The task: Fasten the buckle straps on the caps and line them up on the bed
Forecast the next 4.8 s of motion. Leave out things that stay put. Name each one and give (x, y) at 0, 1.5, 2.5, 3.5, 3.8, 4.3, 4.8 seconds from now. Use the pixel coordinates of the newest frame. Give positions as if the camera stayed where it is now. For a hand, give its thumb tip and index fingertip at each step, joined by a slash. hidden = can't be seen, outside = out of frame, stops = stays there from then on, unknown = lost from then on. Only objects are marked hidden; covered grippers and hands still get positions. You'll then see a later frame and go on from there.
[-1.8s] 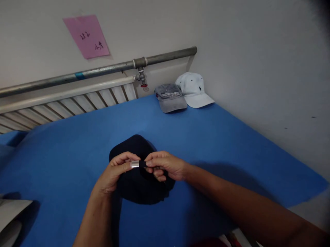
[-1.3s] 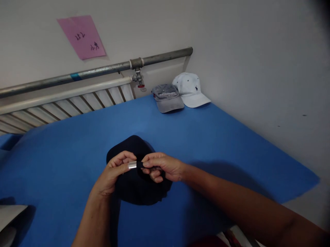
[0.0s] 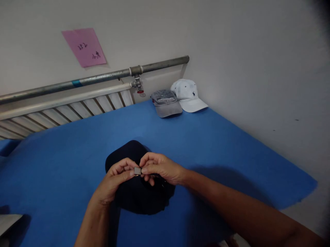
left hand: (135, 170)/(136, 169) (139, 185)/(138, 178) (137, 180)/(134, 186) (132, 187)/(128, 198) (127, 192)/(121, 201) (136, 182)/(142, 184) (141, 187)/(139, 196)
right hand: (142, 170)/(141, 165) (146, 180)/(146, 173) (147, 184)/(147, 181) (146, 189)/(144, 189) (148, 190)/(146, 189) (148, 191)/(143, 189) (144, 193)/(137, 187)

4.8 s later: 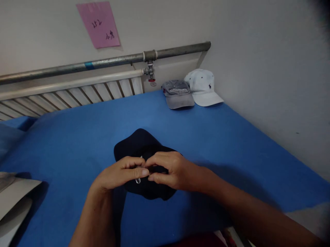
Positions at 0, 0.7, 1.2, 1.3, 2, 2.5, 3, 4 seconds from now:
left hand: (149, 171)/(146, 178) (150, 171)/(147, 180) (146, 175)/(147, 178) (146, 175)/(147, 176) (147, 171)/(156, 168) (144, 169)/(150, 166) (145, 161)/(146, 149) (150, 162)/(150, 151)
right hand: (152, 177)/(145, 170) (154, 174)/(153, 171) (151, 172)/(154, 175) (151, 168)/(156, 172) (151, 165)/(146, 164) (153, 160)/(155, 157) (154, 157)/(154, 157) (156, 165)/(159, 171)

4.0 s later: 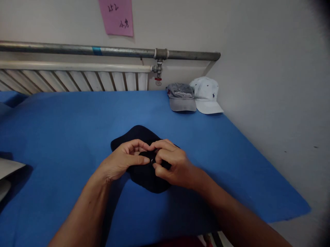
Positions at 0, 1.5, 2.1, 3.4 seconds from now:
left hand: (150, 160)/(151, 148) (150, 159)/(149, 148) (149, 159)/(149, 150) (156, 174)/(151, 175)
right hand: (156, 163)/(159, 169) (156, 157)/(157, 152) (161, 159)/(156, 155) (157, 166)/(163, 172)

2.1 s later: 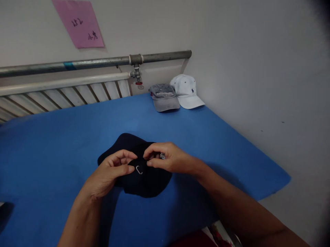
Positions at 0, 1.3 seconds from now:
left hand: (136, 167)/(135, 157) (143, 180)/(140, 183)
right hand: (147, 164)/(143, 161) (144, 172)/(150, 177)

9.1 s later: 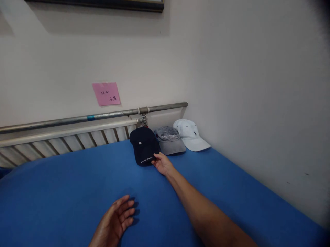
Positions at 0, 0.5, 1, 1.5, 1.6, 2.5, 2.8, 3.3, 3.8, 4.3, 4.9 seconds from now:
left hand: (122, 199)/(128, 197) (129, 201)/(131, 197) (131, 204)/(133, 199) (134, 206)/(135, 201) (134, 205)/(135, 200) unknown

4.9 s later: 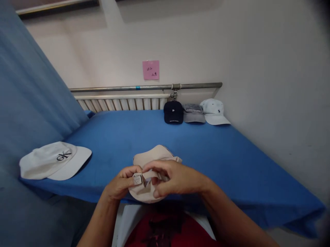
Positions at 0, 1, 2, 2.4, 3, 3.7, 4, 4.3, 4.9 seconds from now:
beige baseball cap: (153, 174) (150, 174) (152, 175) (152, 174) (153, 174) (156, 175) (158, 176) stops
left hand: (139, 178)/(139, 180) (132, 173)/(134, 176) (133, 174)/(136, 170) (133, 172)/(134, 173) (137, 172)/(137, 174) (142, 169)/(137, 168) (143, 179)/(139, 170) (144, 176)/(139, 167) (145, 175)/(141, 168)
right hand: (155, 193)/(142, 176) (141, 170)/(144, 174) (144, 170)/(147, 174) (144, 170)/(146, 174) (144, 171)/(146, 174) (148, 168)/(149, 173) (148, 171)/(150, 175) (150, 170)/(151, 175) (153, 172)/(153, 169)

